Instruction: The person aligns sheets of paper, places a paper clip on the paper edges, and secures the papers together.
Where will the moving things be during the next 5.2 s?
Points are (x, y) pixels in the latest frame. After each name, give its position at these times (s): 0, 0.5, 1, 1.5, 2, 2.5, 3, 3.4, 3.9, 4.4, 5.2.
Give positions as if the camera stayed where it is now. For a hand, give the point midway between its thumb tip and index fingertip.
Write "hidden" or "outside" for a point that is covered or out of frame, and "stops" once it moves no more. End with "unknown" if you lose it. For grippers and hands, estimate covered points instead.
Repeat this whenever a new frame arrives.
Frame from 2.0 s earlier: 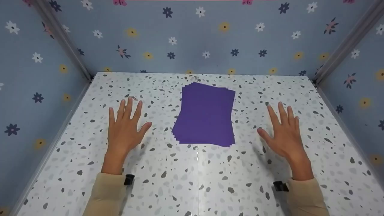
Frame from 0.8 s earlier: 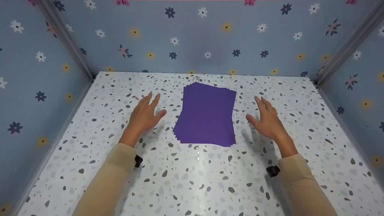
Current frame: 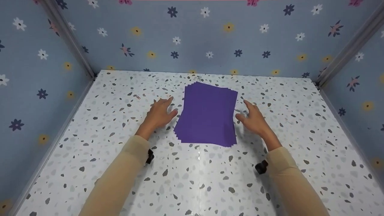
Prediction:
left hand: (170, 100) (176, 103) (182, 107) (185, 110) (185, 113) (183, 114) (181, 114) (180, 114) (180, 113) (178, 109) (172, 103)
right hand: (237, 104) (232, 106) (227, 107) (223, 109) (221, 111) (219, 111) (217, 111) (216, 112) (216, 110) (220, 107) (229, 105)

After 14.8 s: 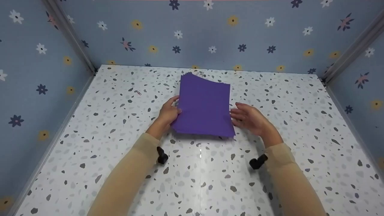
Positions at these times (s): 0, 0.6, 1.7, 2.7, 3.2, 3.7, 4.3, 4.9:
stack of purple paper sheets: (204, 106) (203, 104) (207, 103) (211, 103) (210, 102) (209, 100) (211, 98) (211, 97)
left hand: (175, 101) (174, 100) (177, 97) (181, 96) (180, 94) (179, 92) stops
right hand: (233, 102) (231, 102) (229, 100) (231, 99) (231, 97) (230, 94) (232, 93) (233, 93)

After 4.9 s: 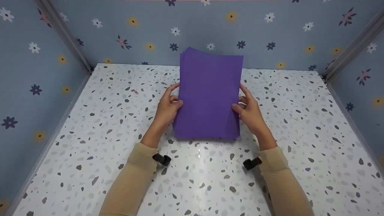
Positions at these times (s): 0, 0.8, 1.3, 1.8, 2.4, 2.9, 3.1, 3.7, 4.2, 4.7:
stack of purple paper sheets: (209, 96) (210, 92) (212, 89) (212, 87) (213, 83) (213, 83) stops
left hand: (177, 89) (176, 87) (177, 85) (177, 84) stops
right hand: (232, 91) (233, 89) (235, 87) (236, 86) (238, 84) stops

